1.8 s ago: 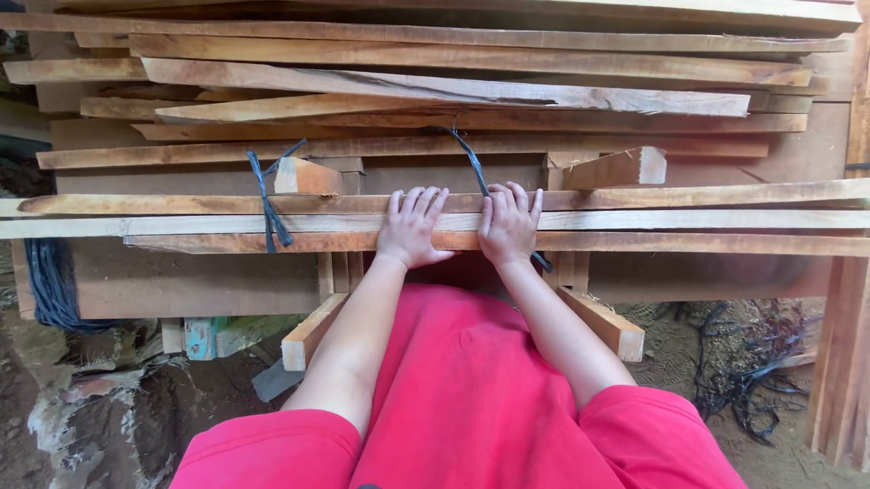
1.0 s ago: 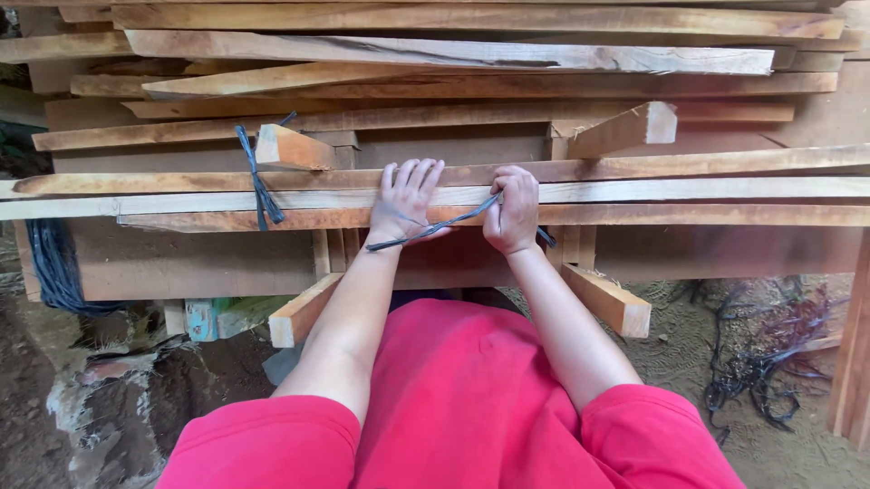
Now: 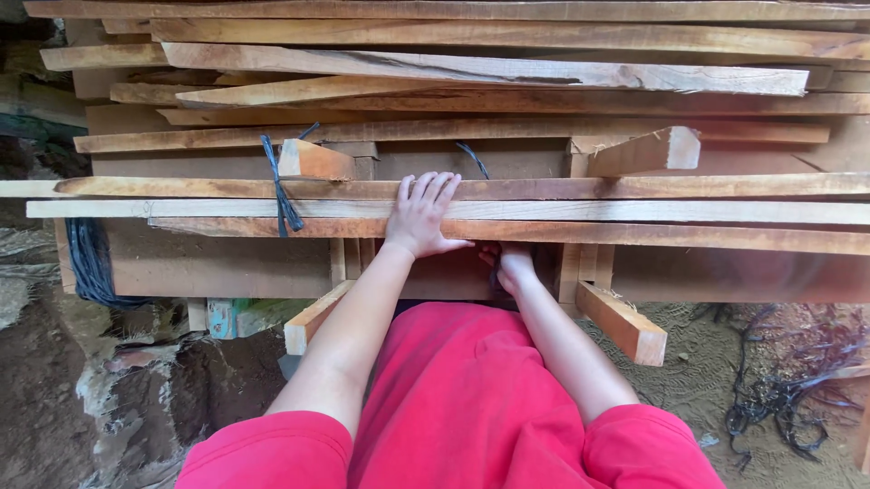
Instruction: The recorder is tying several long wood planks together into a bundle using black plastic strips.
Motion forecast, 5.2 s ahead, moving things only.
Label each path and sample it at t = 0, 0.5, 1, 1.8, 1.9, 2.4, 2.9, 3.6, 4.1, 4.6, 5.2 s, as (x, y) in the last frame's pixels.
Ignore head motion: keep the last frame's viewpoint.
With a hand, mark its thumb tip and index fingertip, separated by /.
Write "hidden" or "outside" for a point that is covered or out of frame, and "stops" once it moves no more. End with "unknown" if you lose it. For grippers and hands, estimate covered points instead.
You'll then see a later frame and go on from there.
bundle of long wood planks: (451, 211) (472, 208) stops
black plastic strip: (495, 272) (497, 271) (500, 157) (503, 213) (508, 225) (503, 206) (497, 176) (514, 160) (509, 152) (504, 140) (498, 148)
left hand: (462, 245)/(460, 175) (506, 179)/(483, 183) (513, 175)/(502, 184) (498, 160)/(493, 182) (492, 157)/(492, 180) (495, 162)/(496, 185) (487, 154)/(491, 176) (508, 152)/(505, 171) (493, 177)/(501, 174) (508, 147)/(511, 146) (495, 144)/(477, 165)
right hand: (502, 233)/(495, 230) (501, 235)/(500, 232) (491, 233)/(488, 234) (520, 210)/(511, 238) (523, 180)/(515, 207) (523, 121)/(505, 145) (493, 188)/(497, 189) (500, 173)/(497, 176) (502, 167)/(501, 168) (494, 169)/(493, 174) (497, 153)/(494, 167)

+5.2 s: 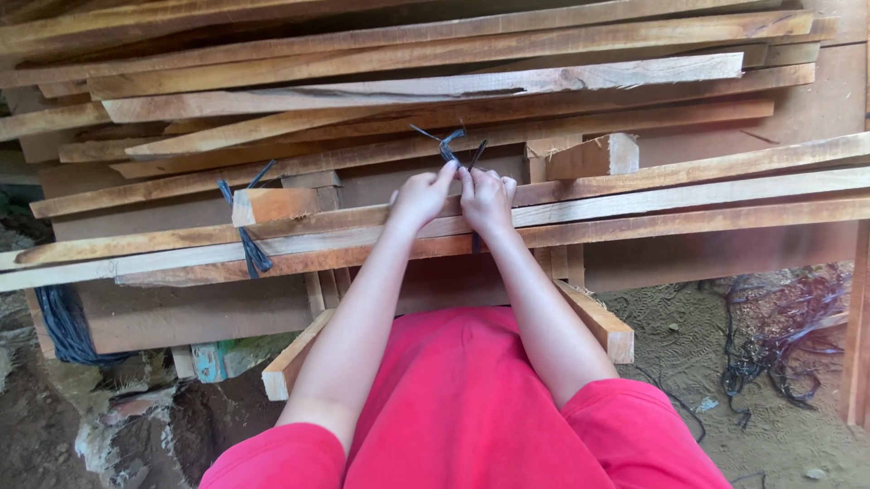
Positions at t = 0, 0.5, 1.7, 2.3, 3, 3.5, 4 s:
black plastic strip: (462, 166) (472, 220) (478, 210) (470, 231) (473, 231) (473, 222) (474, 231)
left hand: (457, 164)/(445, 183) (466, 158)/(468, 176) (451, 165)/(455, 177) (459, 155)/(464, 169) (453, 192)/(460, 193) (452, 170)/(452, 168) (448, 139)/(453, 149)
right hand: (461, 171)/(461, 184) (464, 169)/(463, 182) (480, 165)/(486, 153) (457, 187)/(453, 175) (463, 170)/(460, 169) stops

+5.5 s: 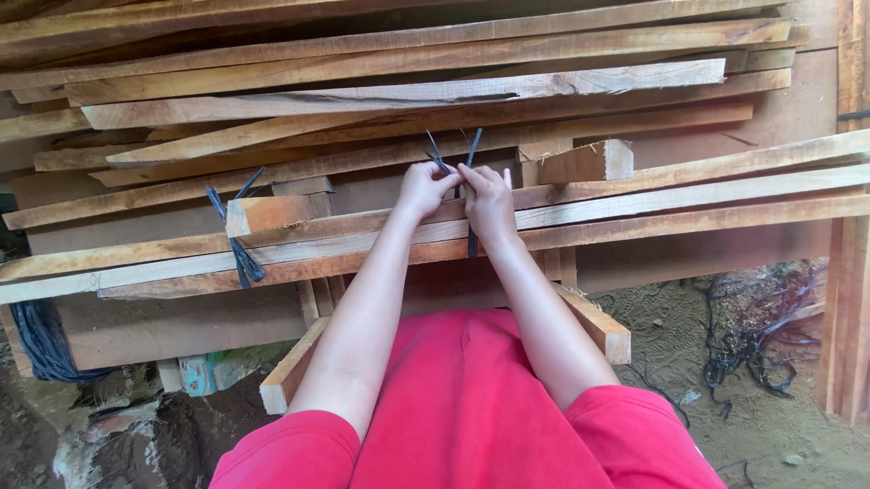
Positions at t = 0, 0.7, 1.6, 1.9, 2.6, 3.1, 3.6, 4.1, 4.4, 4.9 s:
black plastic strip: (470, 234) (478, 223) (475, 232) (471, 236) (454, 201) (457, 222) (459, 209) (453, 195) (460, 191) (460, 189)
left hand: (458, 179)/(458, 174) (465, 178)/(463, 175) (454, 167)/(454, 174) (452, 161)/(454, 171) (444, 150)/(455, 166) (441, 152)/(452, 165) (443, 148)/(451, 163) (447, 138)/(455, 159) (465, 141)/(469, 163) (467, 151)/(462, 176)
right hand: (465, 184)/(458, 170) (472, 195)/(467, 200) (466, 191)/(454, 177) (462, 178)/(458, 184) (452, 215)/(457, 221) (479, 215)/(487, 226) (462, 221)/(461, 218) (453, 206)/(459, 229) (466, 200)/(464, 228) (444, 223)/(450, 234)

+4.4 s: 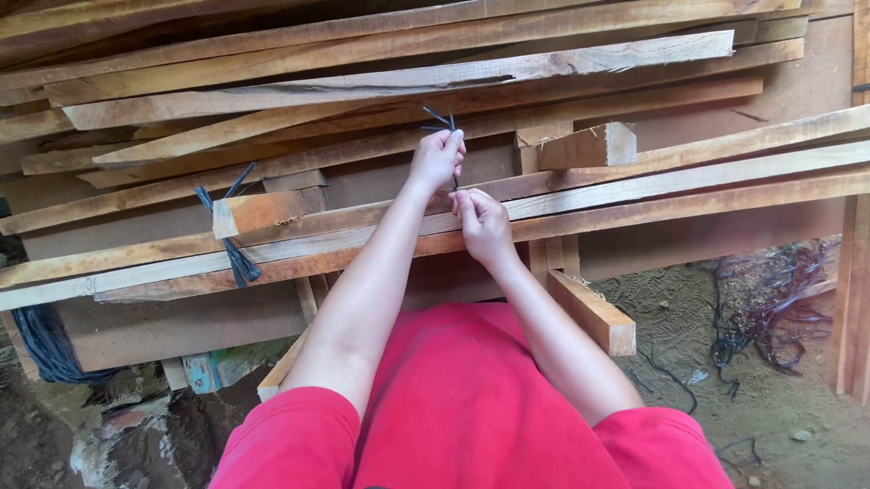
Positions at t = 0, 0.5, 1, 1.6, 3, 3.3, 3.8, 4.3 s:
black plastic strip: (455, 185) (455, 183) (452, 187) (466, 229) (465, 220) (466, 218) (468, 222) (469, 226)
left hand: (459, 131)/(464, 154) (461, 141)/(458, 167) (455, 167)/(453, 183) (446, 177)/(458, 179) (439, 177)/(462, 163) (442, 182)/(451, 175) (456, 190)/(459, 181) (453, 184)/(456, 181)
right hand: (461, 195)/(460, 225) (440, 219)/(447, 230) (443, 215)/(448, 229) (456, 150)/(447, 180) (450, 176)/(453, 192) (457, 185)/(460, 201) (458, 182)/(459, 191) (461, 184)/(454, 176)

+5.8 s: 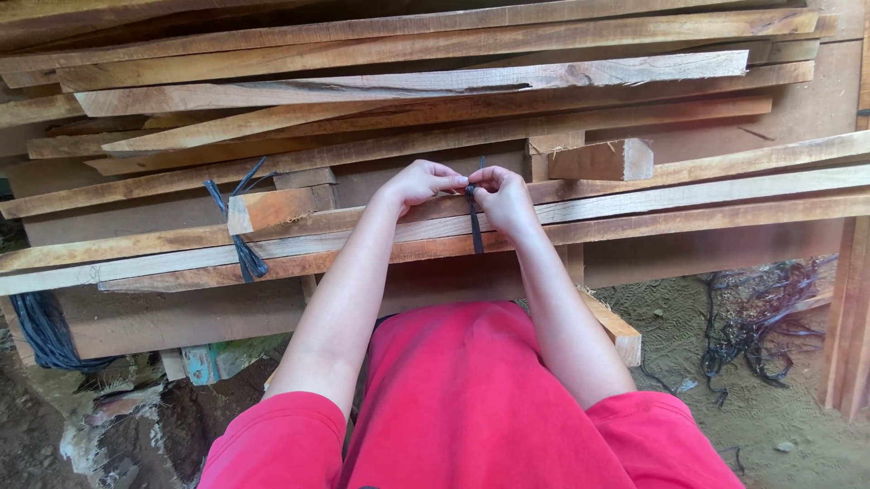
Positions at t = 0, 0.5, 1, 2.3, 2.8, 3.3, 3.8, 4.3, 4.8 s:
bundle of long wood planks: (440, 228) (440, 228) (440, 228) (440, 228) (440, 228) (440, 228) (440, 228) (416, 232) (409, 245)
black plastic strip: (474, 217) (477, 222) (476, 217) (470, 197) (468, 194) (471, 196) (492, 238) stops
left hand: (465, 186)/(464, 183) (468, 186)/(467, 185) (467, 185)/(468, 179) (471, 153)/(465, 156) (484, 169)/(466, 184) (473, 170)/(472, 188) (432, 188)/(427, 168) (410, 212)/(403, 187) (416, 249)/(407, 227)
right hand: (473, 194)/(468, 181) (465, 196)/(473, 180) (479, 192)/(484, 187) (471, 210)/(479, 221) (463, 204)/(477, 220) (472, 209)/(480, 225) (467, 173)/(474, 191) (398, 189)/(442, 201) (423, 209)/(444, 210)

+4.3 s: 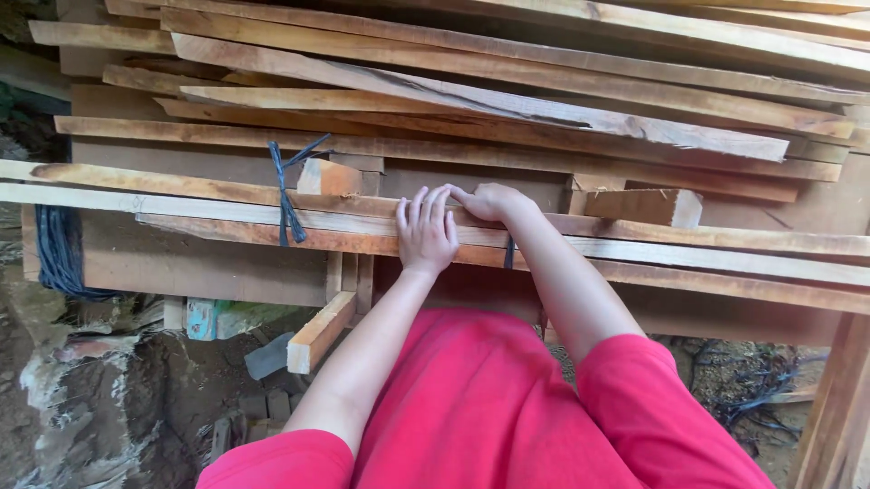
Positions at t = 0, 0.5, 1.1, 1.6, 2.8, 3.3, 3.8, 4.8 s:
bundle of long wood planks: (451, 234) (442, 243) (443, 268) (433, 262) (439, 265) stops
left hand: (449, 214)/(449, 189) (448, 249)/(445, 227) (416, 276)/(425, 234) (416, 276)/(422, 240) (423, 277)/(425, 239) (410, 294)/(411, 304) (378, 259)/(389, 258) (411, 253)/(434, 269)
right hand: (444, 190)/(478, 210) (461, 214)/(478, 219) (449, 300)/(462, 244) (459, 287)/(466, 249) (462, 292)/(462, 248) (455, 291)/(458, 246) (458, 290)/(462, 249) (417, 257)/(462, 263)

